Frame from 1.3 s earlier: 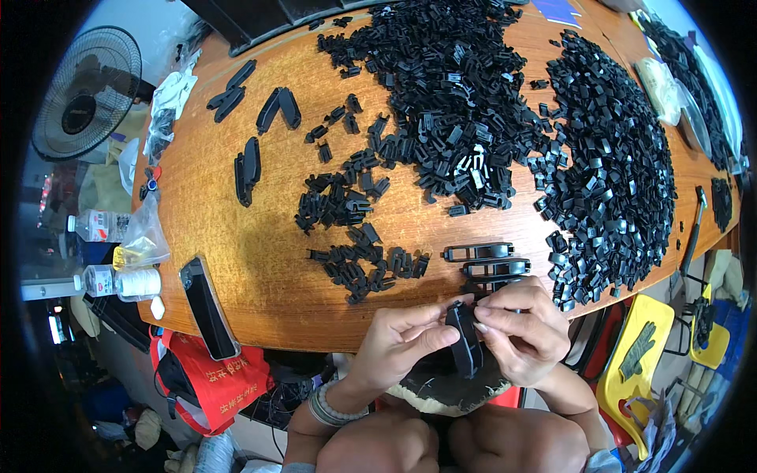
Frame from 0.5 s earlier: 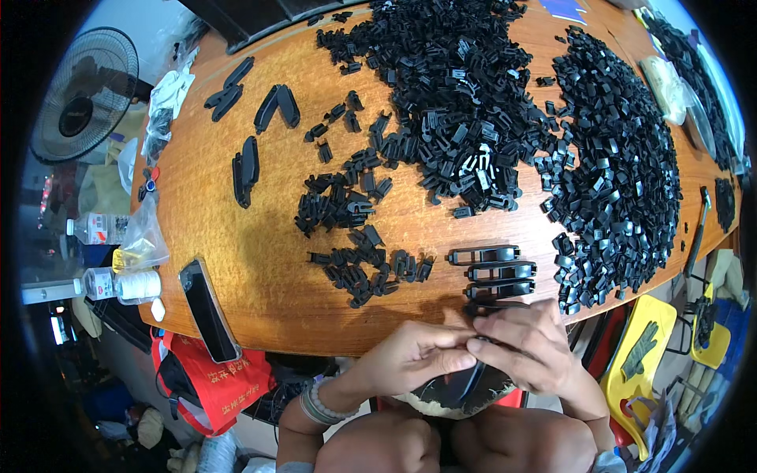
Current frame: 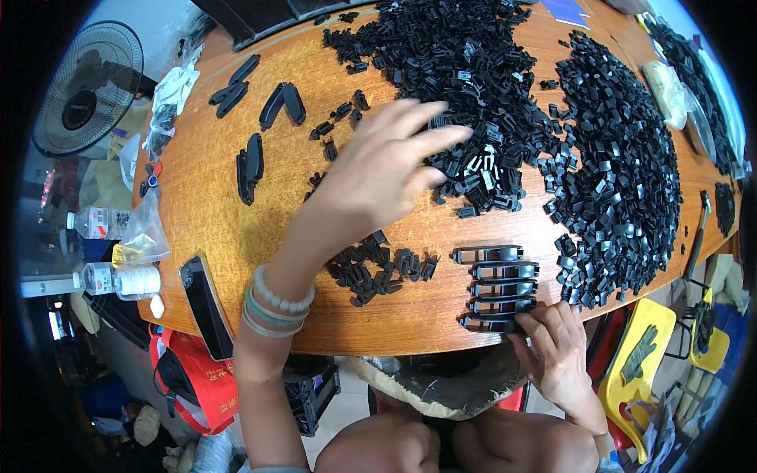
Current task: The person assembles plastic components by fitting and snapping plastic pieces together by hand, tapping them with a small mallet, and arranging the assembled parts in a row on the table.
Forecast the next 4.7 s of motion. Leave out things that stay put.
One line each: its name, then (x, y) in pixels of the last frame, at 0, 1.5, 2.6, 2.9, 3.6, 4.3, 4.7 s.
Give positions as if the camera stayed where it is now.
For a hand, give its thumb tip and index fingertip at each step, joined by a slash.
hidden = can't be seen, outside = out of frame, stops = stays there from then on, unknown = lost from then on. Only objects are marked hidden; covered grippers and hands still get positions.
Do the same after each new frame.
long black plastic housing: (492, 323) (492, 303) stops
long black plastic housing: (244, 176) (244, 176) (465, 328) (468, 333) (482, 360) (493, 317) (493, 317)
small black plastic clip: hidden (445, 187) (485, 304) (481, 309) hidden hidden hidden
left hand: (429, 165)/(438, 130) (229, 161)/(215, 158) (454, 332)/(446, 270) (459, 336)/(454, 282) (469, 355)/(479, 333) (422, 289)/(424, 282) (304, 102)/(274, 121)
right hand: (518, 338)/(522, 317) (451, 198)/(452, 184) (497, 312)/(505, 295) (484, 326)/(494, 306) (499, 367)/(501, 344) (535, 325)/(547, 306) (544, 307)/(550, 297)

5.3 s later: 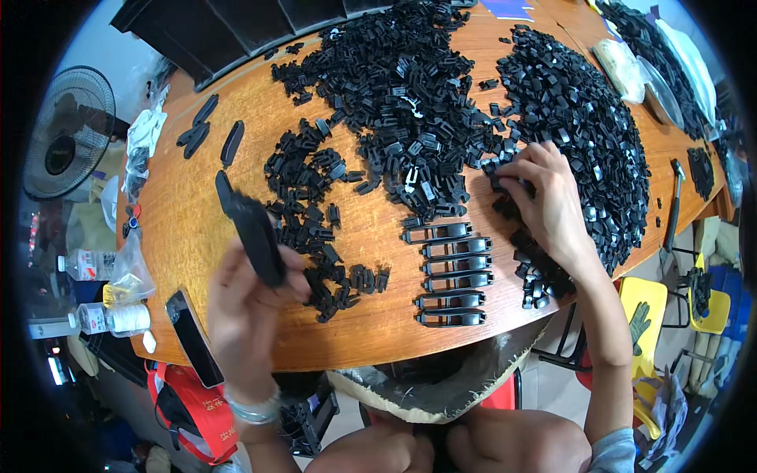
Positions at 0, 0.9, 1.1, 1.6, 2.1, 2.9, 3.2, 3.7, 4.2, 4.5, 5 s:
long black plastic housing: (257, 240) (416, 331) (418, 333) (414, 339) (418, 341) (388, 327) (371, 308) (394, 318) (417, 348) (405, 341) (404, 340)
small black plastic clip: hidden hidden hidden hidden hidden (383, 176) (432, 272) (420, 311) (448, 326) (431, 322) (421, 315)
left hand: (228, 257)/(260, 223) (411, 346)/(422, 316) (411, 348)/(426, 317) (406, 353)/(422, 324) (413, 357)/(427, 324) (381, 334)/(408, 305) (354, 314)/(390, 286) (378, 323)/(399, 289) (426, 359)/(431, 324) (414, 345)/(424, 308) (414, 345)/(422, 314)
right hand: (512, 184)/(508, 171) (451, 167)/(441, 154) (424, 204)/(406, 190) (455, 178)/(446, 167) (448, 180)/(398, 160) (394, 173)/(388, 158) (435, 276)/(441, 269) (422, 322)/(436, 314) (452, 333)/(465, 321) (433, 339)/(441, 325) (437, 340)/(423, 317)

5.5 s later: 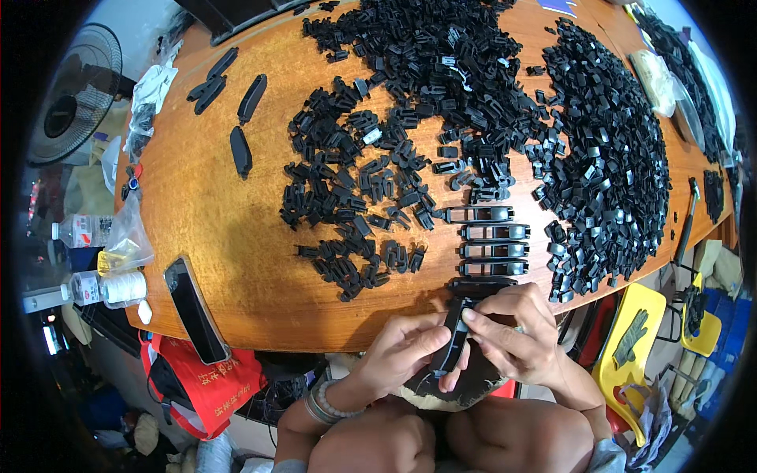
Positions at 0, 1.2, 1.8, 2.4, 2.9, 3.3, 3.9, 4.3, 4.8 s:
small mallet with yellow tip: (688, 216) (700, 207) (535, 352) (551, 336) (544, 328) (554, 314) (563, 302) (567, 281) (559, 257)
long black plastic housing: (451, 337) (476, 327) (487, 322) stops
left hand: (443, 325)/(468, 337) (457, 339)/(457, 323) (464, 341)/(474, 321) (471, 343)/(479, 322) (470, 342)/(476, 317) (483, 341)/(485, 306) (491, 344)/(492, 293) (496, 356)/(497, 284) (508, 356)/(503, 264)
right hand: (476, 337)/(465, 312) (698, 213)/(705, 210) (554, 377)/(541, 349) (564, 364)/(558, 332) (560, 362)/(553, 332) (568, 345)/(566, 315) (571, 331)/(569, 304) (576, 320)/(576, 286) (568, 310)/(570, 264)

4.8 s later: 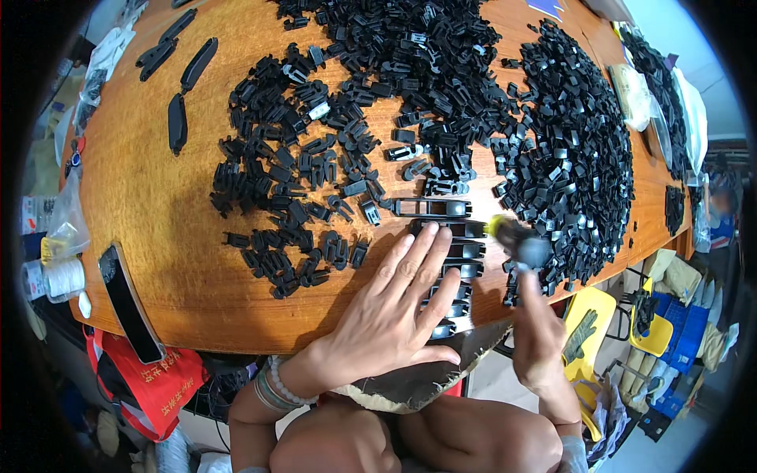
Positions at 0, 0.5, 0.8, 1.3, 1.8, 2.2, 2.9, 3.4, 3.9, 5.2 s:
small mallet with yellow tip: (523, 263) (517, 241) (497, 236) (646, 219) (646, 228) stops
long black plastic housing: (461, 291) (461, 291) (461, 291) (461, 291) (446, 289) (452, 279) (432, 260) (442, 254) stops
long black plastic housing: (457, 309) (457, 309) (457, 309) (457, 309) (445, 311) (463, 299) (440, 245) (448, 238) stops
long black plastic housing: (442, 329) (442, 329) (442, 329) (442, 329) (434, 328) (467, 316) (453, 233) (460, 229) (467, 225) (467, 225)
long black plastic housing: (431, 208) (431, 208) (431, 208) (431, 208) (444, 206) (417, 216) (422, 338) (432, 331) (428, 337) (413, 326)
long black plastic housing: (459, 229) (459, 229) (459, 229) (459, 229) (459, 226) (437, 222) (399, 310) (407, 304) stops
long black plastic housing: (465, 250) (465, 250) (465, 250) (465, 250) (458, 249) (446, 242) (410, 295) (416, 287) stops
long black plastic housing: (465, 270) (465, 270) (465, 270) (465, 270) (461, 269) (453, 260) (421, 278) (425, 269) stops
small black plastic clip: hidden hidden hidden hidden hidden hidden hidden (441, 184) (445, 323) (430, 335)
right hand: (522, 313)/(529, 267) (521, 300)/(524, 248) (518, 293)/(516, 243) (647, 227)/(653, 218) (460, 335)/(463, 315) (478, 325)/(472, 300) (479, 252)/(469, 223) (460, 203)/(457, 176) (457, 323)/(458, 309) (482, 256)/(481, 238)

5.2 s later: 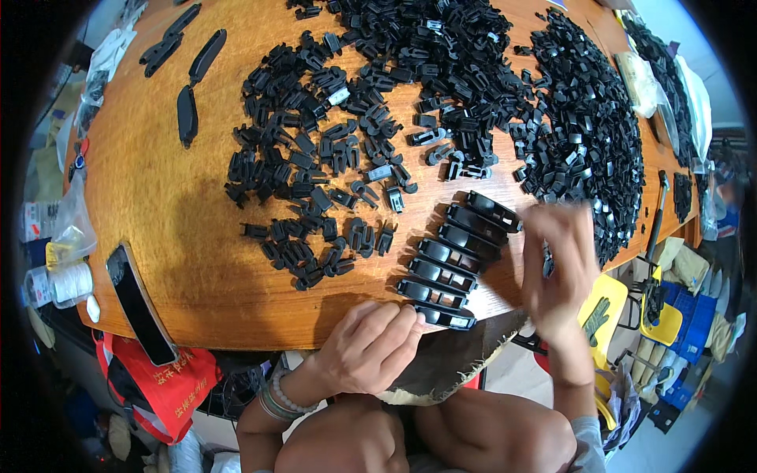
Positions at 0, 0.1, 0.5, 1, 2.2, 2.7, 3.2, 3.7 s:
long black plastic housing: (442, 316) (448, 318) (458, 321) stops
long black plastic housing: (432, 294) (432, 294) (432, 294) (440, 295) (457, 300) stops
long black plastic housing: (442, 274) (442, 274) (442, 274) (442, 274) (442, 274) (450, 278) (451, 275) (471, 281)
small black plastic clip: hidden hidden hidden hidden (472, 144) (466, 283) (466, 280) (474, 282)
left hand: (407, 332)/(417, 319) (409, 331)/(420, 320) (413, 330)/(423, 316) (418, 331)/(420, 313) (430, 333)/(434, 304) (441, 331)/(433, 289) stops
right hand: (512, 242)/(512, 222) (508, 195)/(503, 167) (509, 206)/(515, 174) (459, 317)/(469, 306) (479, 163)/(474, 144) (466, 298)/(474, 286) (473, 295)/(468, 284) (471, 151)/(463, 128)

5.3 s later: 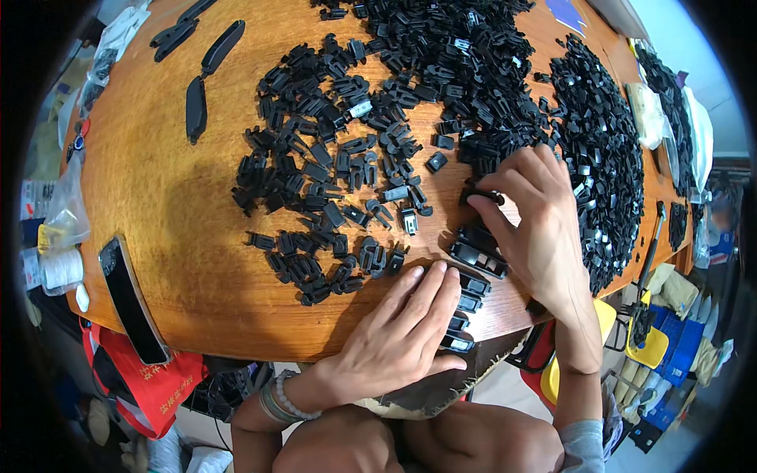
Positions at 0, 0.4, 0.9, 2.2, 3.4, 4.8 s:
small black plastic clip: (480, 196) (465, 194) (506, 272) (498, 271) hidden hidden
small black plastic clip: hidden hidden hidden (525, 194) (523, 236) (527, 236)
left hand: (463, 365)/(446, 290) (459, 364)/(448, 289) (463, 368)/(451, 290) (471, 371)/(465, 284) (491, 300)/(490, 237) (497, 285)/(512, 255)
right hand: (484, 202)/(495, 193) (464, 205)/(479, 189) (501, 285)/(514, 276) (533, 207)/(534, 190) (529, 251)/(537, 239) (501, 296)/(517, 284)

